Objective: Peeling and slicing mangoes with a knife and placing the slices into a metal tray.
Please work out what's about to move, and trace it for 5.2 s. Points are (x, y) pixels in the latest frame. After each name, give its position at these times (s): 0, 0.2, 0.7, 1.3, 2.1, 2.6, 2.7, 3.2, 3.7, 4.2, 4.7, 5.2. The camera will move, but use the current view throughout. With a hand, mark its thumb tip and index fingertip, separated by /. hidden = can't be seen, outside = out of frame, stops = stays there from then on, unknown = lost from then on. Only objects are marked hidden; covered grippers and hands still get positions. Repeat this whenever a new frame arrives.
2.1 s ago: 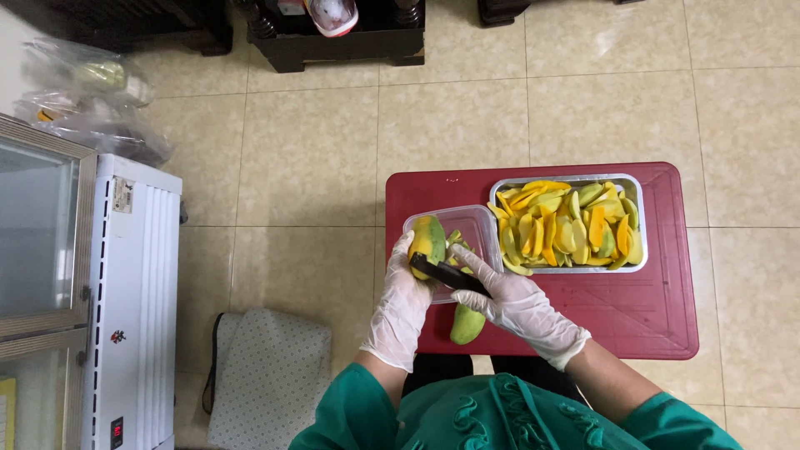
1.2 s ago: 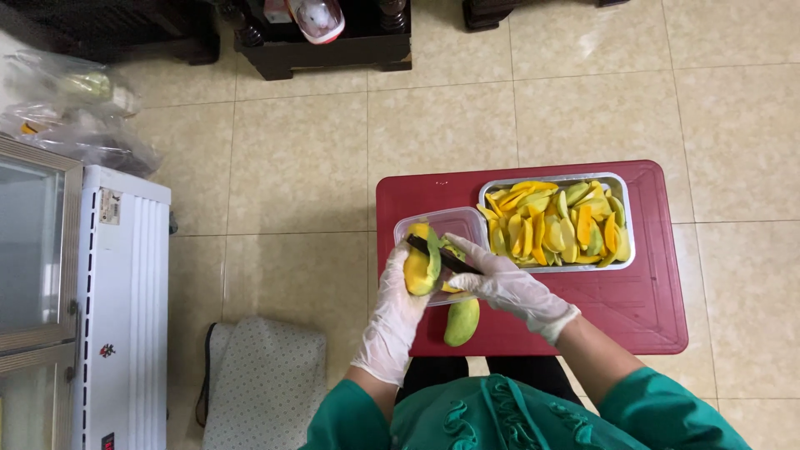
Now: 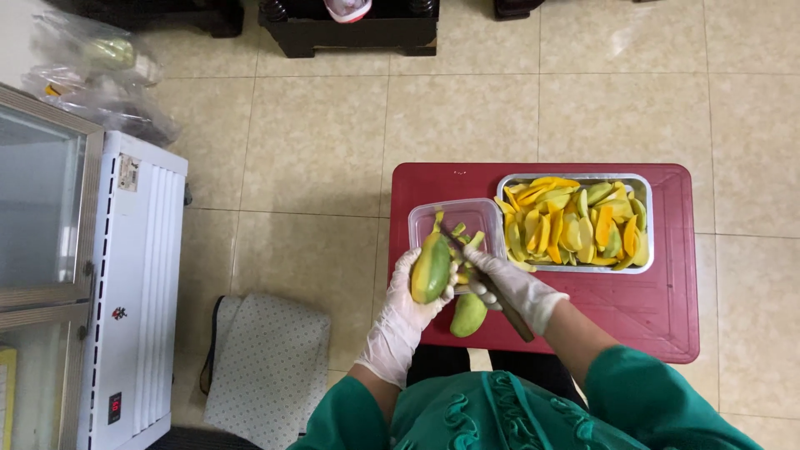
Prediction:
green-yellow mango: (431, 267) (424, 255) (429, 250) (433, 255) (442, 270) (453, 286) (450, 285) (433, 262) (432, 247) (434, 259) stops
dark-bladed knife: (484, 280) (469, 276) (461, 288) (464, 273) (462, 248) (486, 270) (486, 282) (473, 272) (465, 285) (451, 259) (455, 251) (463, 255)
left hand: (423, 244)/(445, 255) (411, 222)/(435, 234) (415, 221)/(436, 233) (430, 220)/(446, 227) (435, 232)/(445, 241) (450, 257)/(471, 274) (446, 261)/(469, 277) (421, 219)/(450, 228) (415, 220)/(443, 234) (420, 222)/(440, 230) (427, 222)/(439, 223) (423, 228)/(443, 237)
right hand: (466, 247)/(473, 276) (460, 288)/(450, 259) (454, 307)/(455, 249) (456, 292)/(457, 237) (442, 254)/(449, 220) (471, 243)/(471, 270) (468, 257)/(475, 281) (474, 273)/(456, 237) (461, 304)/(460, 252) (440, 267)/(441, 224) (443, 256)/(443, 220) (434, 256)/(436, 221)

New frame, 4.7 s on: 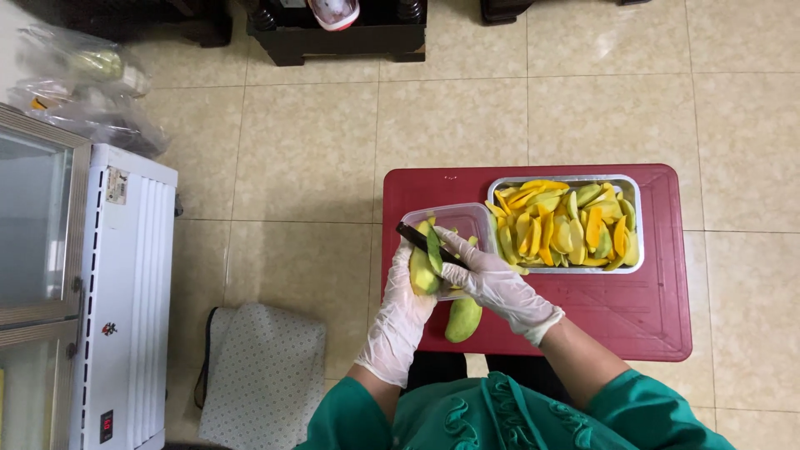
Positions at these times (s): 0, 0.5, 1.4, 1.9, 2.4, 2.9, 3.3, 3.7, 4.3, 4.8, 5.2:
green-yellow mango: (425, 261) (426, 267) (436, 286) (439, 298) (408, 308) (403, 332) (406, 324) (410, 306) (435, 238) (456, 222) (461, 213)
dark-bladed knife: (446, 256) (455, 260) (456, 251) (484, 298) (538, 255) (512, 278) (527, 275) (538, 274) (480, 271) (486, 259) (488, 241)
left hand: (418, 228)/(430, 228) (414, 234)/(434, 242) (443, 265)/(441, 240) (441, 279)/(445, 269) (396, 287)/(414, 293) (390, 311)/(411, 309) (393, 303)/(416, 303) (388, 281)/(417, 290) (413, 212)/(421, 203) (446, 186)/(467, 205) (451, 187)/(468, 195)
right hand: (434, 261)/(433, 225) (425, 261)/(426, 226) (444, 262)/(446, 233) (462, 271)/(462, 290) (523, 267)/(530, 243) (500, 281)/(508, 275) (512, 274)/(507, 254) (519, 281)/(512, 258) (481, 285)/(486, 223) (478, 278)/(479, 217) (486, 261)/(482, 210)

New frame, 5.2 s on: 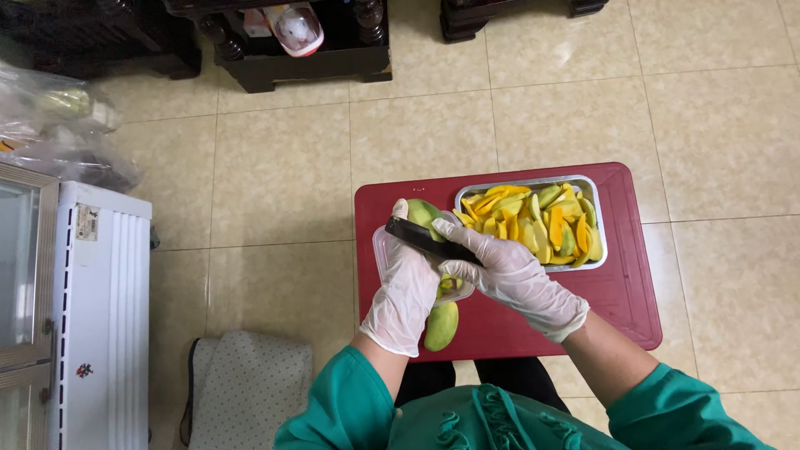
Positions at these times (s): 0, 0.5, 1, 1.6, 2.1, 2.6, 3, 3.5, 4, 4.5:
green-yellow mango: (422, 224) (426, 224) (423, 235) (416, 244) (415, 272) (419, 294) (409, 306) (398, 242) (411, 246) (410, 247)
dark-bladed knife: (445, 249) (458, 256) (466, 260) (452, 257) (442, 264) (443, 292) (453, 311) (436, 289) (451, 284) (444, 271)
left hand: (409, 200)/(428, 206) (412, 194)/(436, 209) (406, 206)/(418, 216) (403, 217)/(416, 219) (401, 243)/(419, 244) (399, 265)/(417, 271) (397, 281)/(421, 291) (380, 216)/(408, 225) (399, 218)/(424, 231) (396, 218)/(420, 230)
right hand: (445, 267)/(437, 219) (446, 269)/(448, 195) (450, 264)/(449, 210) (446, 277)/(445, 235) (430, 276)/(428, 250) (429, 276)/(426, 264) (424, 285)/(432, 302) (434, 307)/(428, 252) (448, 301)/(444, 245) (440, 292)/(439, 239)

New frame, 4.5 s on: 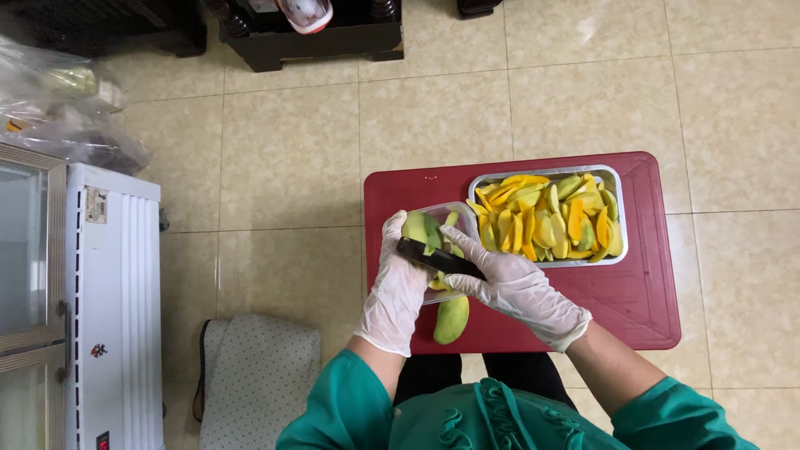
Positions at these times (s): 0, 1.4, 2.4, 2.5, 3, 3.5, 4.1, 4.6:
green-yellow mango: (420, 236) (430, 252) (431, 299) (430, 304) (418, 256) (425, 257) (424, 264) (428, 277)
dark-bladed knife: (455, 264) (453, 244) (480, 310) (486, 312) (463, 299) (464, 286) (452, 270) (449, 256)
left hand: (406, 206)/(431, 218) (418, 219)/(436, 218) (417, 270)/(437, 278) (417, 274)/(434, 282) (408, 230)/(425, 231) (414, 227)/(431, 220) (416, 226)/(427, 224) (434, 249)/(451, 242)
right hand: (451, 285)/(451, 230) (438, 255)/(441, 223) (461, 286)/(466, 302) (454, 285)/(461, 307) (452, 319)/(450, 260) (458, 305)/(456, 247) (446, 284)/(443, 235) (443, 270)/(439, 230)

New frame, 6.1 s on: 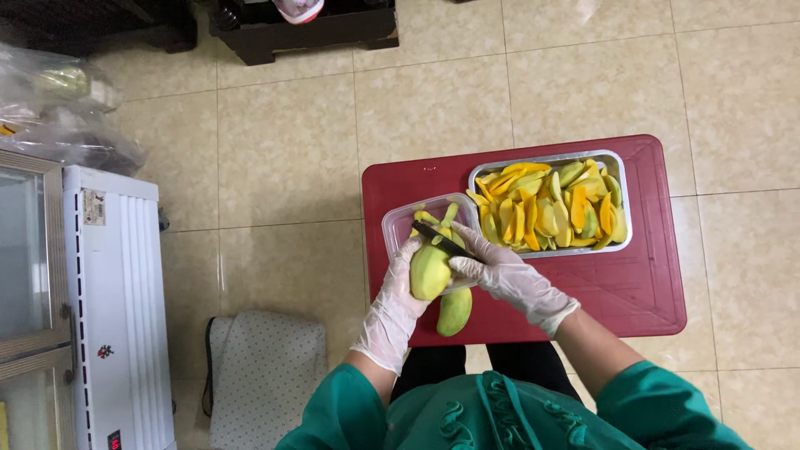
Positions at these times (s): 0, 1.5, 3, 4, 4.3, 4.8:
green-yellow mango: (430, 271) (416, 266) (421, 277) (419, 286) (418, 287) (403, 279)
dark-bladed knife: (459, 251) (492, 281) (462, 249) (452, 271) (447, 262) (457, 266)
left hand: (424, 232)/(443, 231) (406, 239)/(433, 250) (416, 248)/(438, 258) (412, 253)/(435, 264) (416, 254)/(440, 266) (402, 244)/(426, 263)
right hand: (440, 259)/(444, 220) (466, 258)/(458, 230) (446, 255)/(439, 218) (442, 283)/(434, 233) (439, 279)/(435, 240) (444, 268)/(442, 229)

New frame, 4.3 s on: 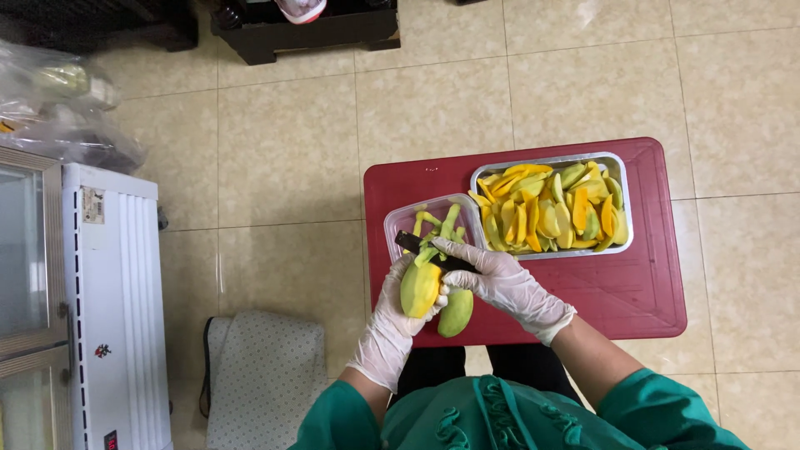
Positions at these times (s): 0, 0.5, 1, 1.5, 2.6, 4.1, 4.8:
green-yellow mango: (420, 286) (405, 278) (427, 295) (404, 280) (412, 263) (492, 190) (502, 192)
dark-bladed knife: (450, 261) (460, 264) (469, 265) (463, 256) (507, 283) (580, 293) (550, 254)
left hand: (418, 252)/(442, 265) (404, 243)/(428, 262) (426, 269)/(452, 263) (402, 261)/(407, 248) (398, 242)/(424, 247) (478, 149)/(512, 174) (490, 140)/(514, 153)
right hand: (442, 278)/(438, 238) (448, 266)/(445, 228) (455, 246)/(446, 245) (453, 273)/(456, 239) (489, 268)/(482, 241) (566, 283)/(559, 215) (556, 285)/(538, 203)

